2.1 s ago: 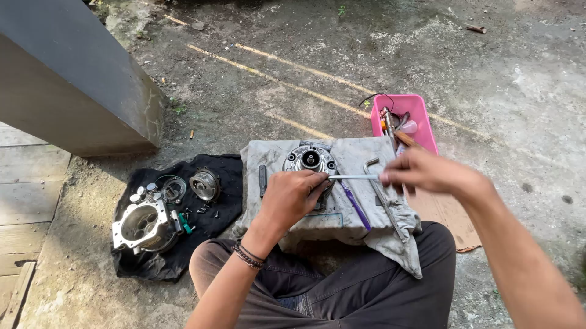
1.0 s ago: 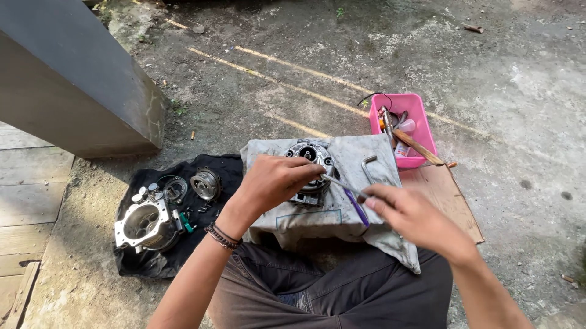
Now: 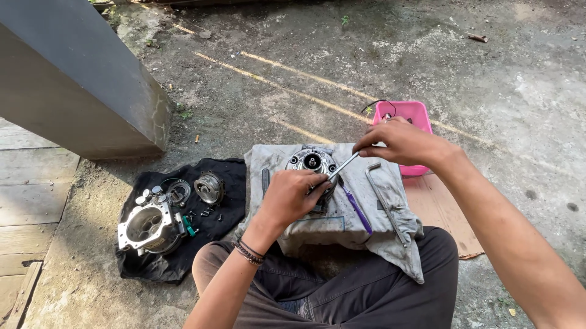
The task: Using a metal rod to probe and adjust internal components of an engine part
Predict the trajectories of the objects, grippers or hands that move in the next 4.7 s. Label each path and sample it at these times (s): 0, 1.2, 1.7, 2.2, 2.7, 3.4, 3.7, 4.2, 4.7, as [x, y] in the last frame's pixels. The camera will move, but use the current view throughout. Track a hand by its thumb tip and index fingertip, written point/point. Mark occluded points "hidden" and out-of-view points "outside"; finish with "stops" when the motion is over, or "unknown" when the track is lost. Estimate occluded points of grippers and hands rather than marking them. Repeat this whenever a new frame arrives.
long silver L-shaped metal rod wrench: [353, 158] [317, 236] [367, 181] [360, 166] [351, 158] [295, 223] [339, 238] [369, 179] [356, 160]
right hand: [361, 156]/[357, 155] [310, 247]/[298, 253] [382, 187]/[373, 181] [373, 164]/[364, 163] [359, 155]/[355, 155] [287, 230]/[277, 237] [333, 247]/[325, 251] [382, 182]/[373, 179] [366, 156]/[360, 156]

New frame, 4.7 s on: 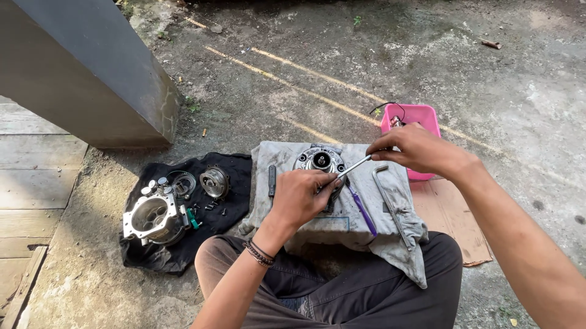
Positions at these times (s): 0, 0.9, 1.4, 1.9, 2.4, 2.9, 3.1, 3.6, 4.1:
long silver L-shaped metal rod wrench: [364, 160] [310, 226] [343, 233] [375, 180] [372, 170] [364, 165] [360, 159] [364, 214] [300, 220]
left hand: [334, 181]/[338, 180] [327, 189]/[333, 188] [325, 182]/[338, 183] [332, 183]/[338, 182] [331, 181]/[337, 179] [330, 184]/[336, 181] [333, 186]/[337, 183] [327, 186]/[332, 185] [324, 189]/[335, 187]
right hand: [376, 156]/[369, 156] [306, 232]/[302, 245] [342, 241]/[330, 249] [386, 183]/[377, 179] [380, 170]/[373, 169] [371, 161]/[368, 163] [366, 157]/[364, 155] [367, 220]/[373, 242] [290, 221]/[278, 238]

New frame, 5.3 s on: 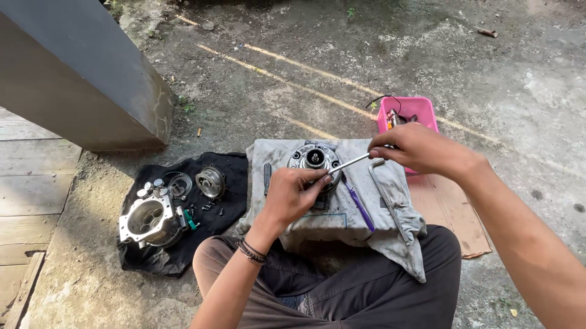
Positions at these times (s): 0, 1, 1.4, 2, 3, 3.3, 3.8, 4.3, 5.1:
long silver L-shaped metal rod wrench: [361, 158] [297, 219] [317, 232] [371, 172] [352, 151] [369, 188] [293, 216] [362, 218] [366, 162]
left hand: [325, 178]/[333, 173] [320, 184]/[328, 181] [319, 180]/[337, 178] [327, 178]/[331, 177] [328, 179]/[330, 177] [324, 181]/[329, 180] [314, 187]/[328, 179] [319, 188]/[330, 181] [327, 181]/[330, 179]
right hand: [377, 152]/[368, 153] [288, 222]/[280, 232] [310, 240]/[301, 247] [385, 172]/[377, 171] [359, 148]/[358, 147] [382, 192]/[380, 201] [285, 220]/[277, 228] [368, 226]/[360, 229] [379, 161]/[370, 158]

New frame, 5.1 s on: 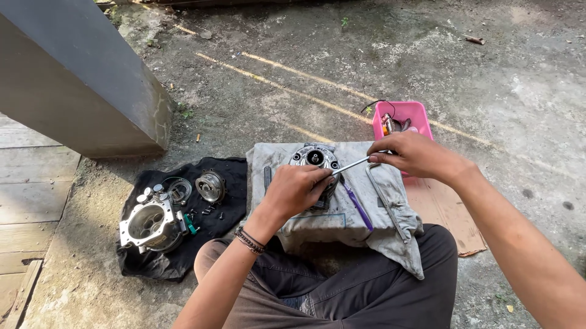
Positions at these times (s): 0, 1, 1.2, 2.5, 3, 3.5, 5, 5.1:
long silver L-shaped metal rod wrench: [363, 160] [320, 226] [296, 213] [357, 159] [365, 176] [295, 218] [355, 157] [351, 153]
left hand: [327, 178]/[329, 177] [319, 187]/[331, 178] [321, 183]/[330, 181] [327, 182]/[329, 181] [323, 181]/[327, 180] [314, 189]/[329, 179] [325, 182]/[326, 179] [326, 181]/[327, 179]
right hand: [377, 158]/[368, 156] [313, 236]/[313, 248] [289, 220]/[279, 230] [370, 154]/[367, 152] [382, 175]/[381, 182] [284, 224]/[271, 232] [366, 153]/[363, 153] [363, 149]/[359, 148]

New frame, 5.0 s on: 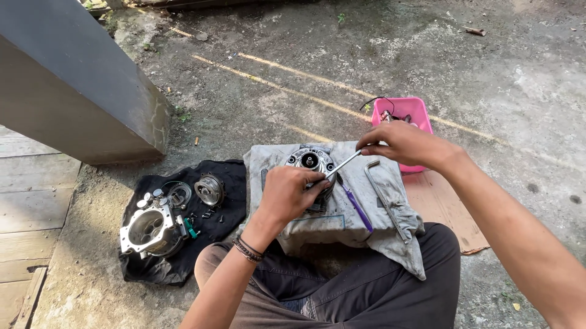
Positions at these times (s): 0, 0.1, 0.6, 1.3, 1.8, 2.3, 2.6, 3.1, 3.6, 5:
long silver L-shaped metal rod wrench: [353, 156] [349, 153] [338, 231] [325, 231] [367, 177] [357, 162] [349, 153] [358, 204] [296, 223] [362, 165]
left hand: [322, 183]/[324, 180] [324, 182]/[324, 180] [316, 192]/[324, 180] [312, 177]/[324, 177] [323, 183]/[326, 181] [322, 181]/[326, 179] [322, 182]/[324, 179] [321, 184]/[325, 182] [314, 189]/[329, 178] [323, 183]/[326, 184]
right hand: [364, 152]/[361, 152] [360, 148]/[356, 148] [337, 247]/[343, 261] [318, 244]/[309, 246] [381, 181]/[370, 175] [373, 160]/[367, 159] [361, 150]/[361, 146] [370, 218]/[369, 233] [282, 235]/[274, 250] [373, 164]/[367, 164]

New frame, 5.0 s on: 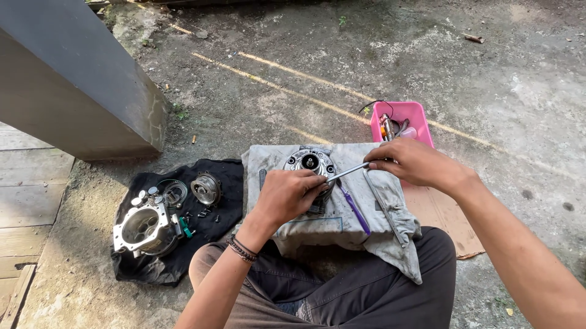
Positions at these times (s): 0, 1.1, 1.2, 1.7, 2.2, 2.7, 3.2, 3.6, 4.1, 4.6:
long silver L-shaped metal rod wrench: [361, 166] [335, 236] [306, 231] [290, 223] [366, 196] [364, 175] [353, 160] [363, 183] [287, 219] [365, 200]
left hand: [321, 183]/[324, 184] [314, 193]/[322, 184] [310, 195]/[322, 183] [318, 188]/[329, 180] [320, 187]/[325, 186] [322, 183]/[324, 183] [321, 185]/[323, 182] [317, 186]/[322, 183] [314, 193]/[322, 184] [320, 186]/[325, 184]
right hand: [371, 166]/[365, 165] [330, 245]/[336, 260] [299, 241]/[296, 253] [277, 232]/[266, 243] [380, 203]/[375, 204] [380, 172]/[373, 174] [365, 156]/[360, 155] [374, 188]/[376, 192] [275, 226]/[265, 232] [381, 210]/[374, 208]

